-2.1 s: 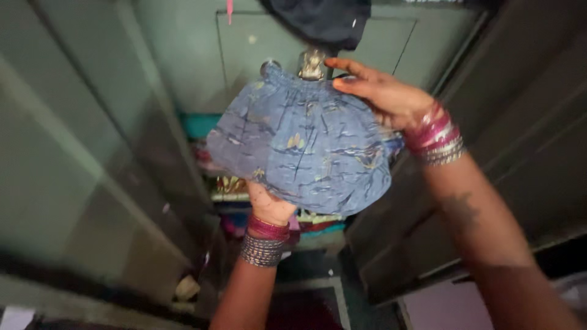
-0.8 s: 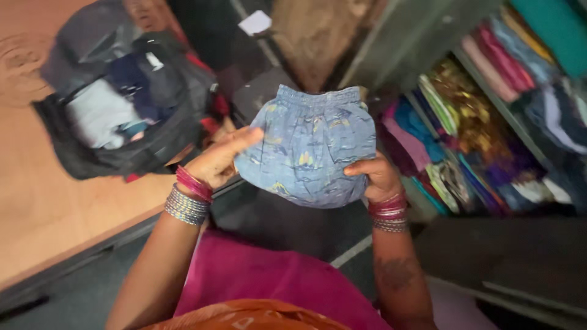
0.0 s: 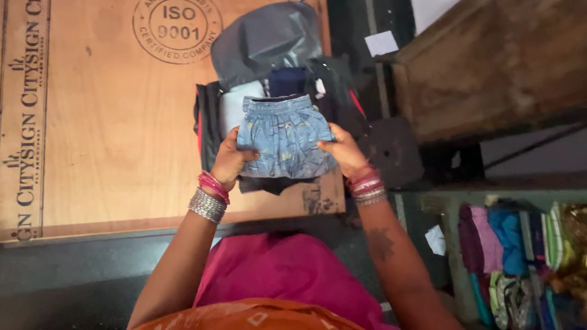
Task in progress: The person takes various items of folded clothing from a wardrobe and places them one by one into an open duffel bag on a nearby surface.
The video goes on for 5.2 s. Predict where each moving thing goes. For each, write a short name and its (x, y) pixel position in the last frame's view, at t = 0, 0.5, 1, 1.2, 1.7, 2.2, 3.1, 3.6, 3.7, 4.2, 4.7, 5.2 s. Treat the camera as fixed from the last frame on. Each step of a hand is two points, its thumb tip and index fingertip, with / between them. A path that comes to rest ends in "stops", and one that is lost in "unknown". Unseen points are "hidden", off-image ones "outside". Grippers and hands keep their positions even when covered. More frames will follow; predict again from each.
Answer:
light blue patterned shorts: (284, 139) (230, 88) (211, 62) (212, 63) (208, 36) (209, 31) (224, 39) (227, 65) stops
left hand: (255, 155)/(253, 129) (229, 125)/(225, 109) (228, 120)/(217, 97) (230, 117)/(212, 97) (222, 111)/(205, 88) (223, 115)/(207, 89) (223, 117)/(206, 90) (249, 135)/(238, 111) (266, 142)/(261, 122) (429, 251)/(447, 224) (507, 293)/(539, 265) outside
right hand: (317, 144)/(315, 126) (277, 108)/(280, 83) (233, 129)/(232, 103) (232, 131)/(228, 110) (217, 134)/(211, 114) (217, 107)/(210, 93) (212, 116)/(209, 94) (248, 170)/(249, 137) (265, 176)/(268, 144) (408, 232)/(434, 209) outside outside

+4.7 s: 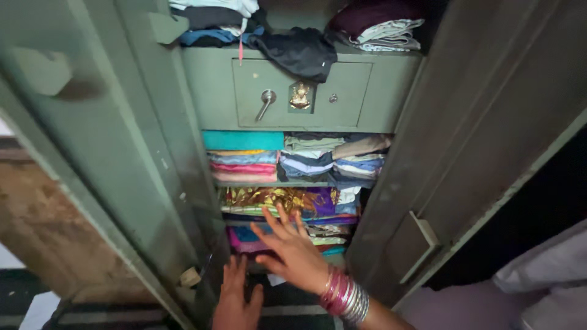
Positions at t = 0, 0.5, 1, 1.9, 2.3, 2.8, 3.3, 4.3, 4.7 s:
dark grey shorts: (298, 52) (298, 52) (298, 52) outside (340, 25) (327, 51) (240, 114) outside outside
left hand: (259, 289)/(242, 256) (275, 163)/(272, 144) (294, 51)/(289, 44) (308, 33)/(313, 32) (292, 47)/(281, 26) (275, 80)/(270, 75) (176, 116)/(179, 114) outside outside
right hand: (258, 263)/(252, 225) (310, 118)/(304, 102) (373, 27)/(382, 14) (382, 27)/(371, 18) (364, 37)/(357, 39) (359, 54)/(358, 32) (289, 87)/(289, 77) outside outside

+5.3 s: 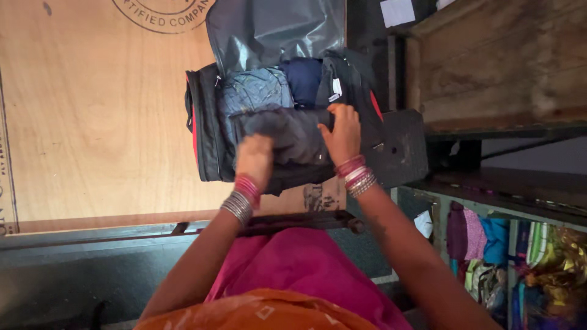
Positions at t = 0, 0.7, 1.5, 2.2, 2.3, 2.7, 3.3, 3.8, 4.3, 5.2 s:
dark grey shorts: (286, 136) (275, 147) (268, 156) hidden hidden hidden hidden hidden hidden hidden
left hand: (266, 152)/(268, 145) (285, 180)/(290, 177) (266, 178)/(265, 176) (322, 161)/(326, 138) (344, 167)/(352, 141) (473, 247)/(512, 213) outside outside outside unknown
right hand: (319, 127)/(331, 109) (309, 160)/(297, 158) (272, 164)/(274, 162) (347, 177)/(349, 152) (372, 192)/(382, 160) (529, 294)/outside outside outside outside unknown

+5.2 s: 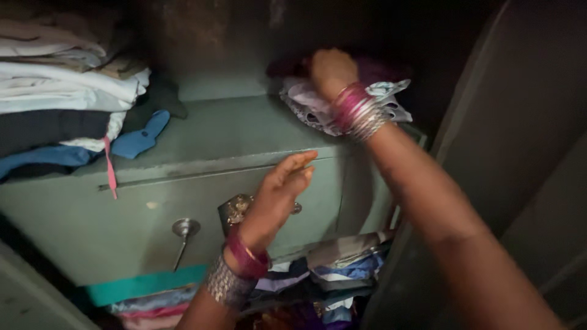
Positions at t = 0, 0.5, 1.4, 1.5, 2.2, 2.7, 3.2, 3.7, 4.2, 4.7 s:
folded maroon garment: (344, 70) (272, 163) outside outside hidden hidden hidden hidden hidden hidden
left hand: (308, 176)/(314, 155) (248, 184)/(276, 169) outside outside unknown
right hand: (305, 61)/(316, 69) (308, 163)/(306, 164) outside/(233, 298) outside/(237, 303) outside unknown

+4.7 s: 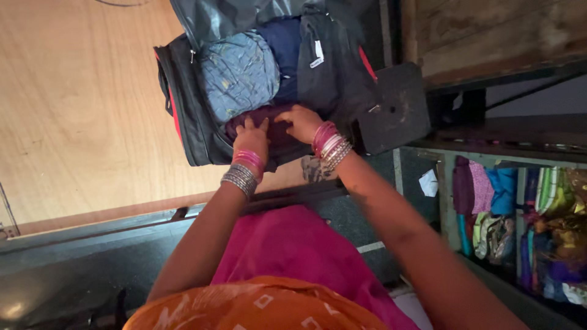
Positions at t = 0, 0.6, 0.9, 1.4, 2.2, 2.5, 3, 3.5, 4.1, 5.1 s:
folded maroon garment: (271, 126) (276, 140) (271, 130) (254, 116) stops
left hand: (269, 140)/(265, 117) (259, 143)/(264, 124) (262, 140)/(258, 124) (347, 147)/(343, 111) outside outside outside outside unknown
right hand: (289, 132)/(277, 119) (286, 137)/(278, 130) (281, 139)/(275, 126) (374, 147)/(381, 115) outside outside outside outside unknown

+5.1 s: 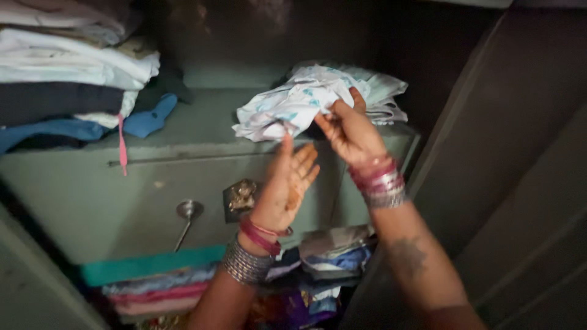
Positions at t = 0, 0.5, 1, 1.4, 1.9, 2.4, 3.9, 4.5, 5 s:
white shirt with teal print: (298, 104) (195, 187) (77, 313) outside hidden hidden hidden hidden hidden
left hand: (287, 140)/(302, 137) (159, 206)/(176, 179) outside/(31, 323) outside unknown
right hand: (333, 108)/(347, 89) (285, 189)/(281, 173) (261, 214)/(200, 200) (201, 308)/(143, 316) outside unknown

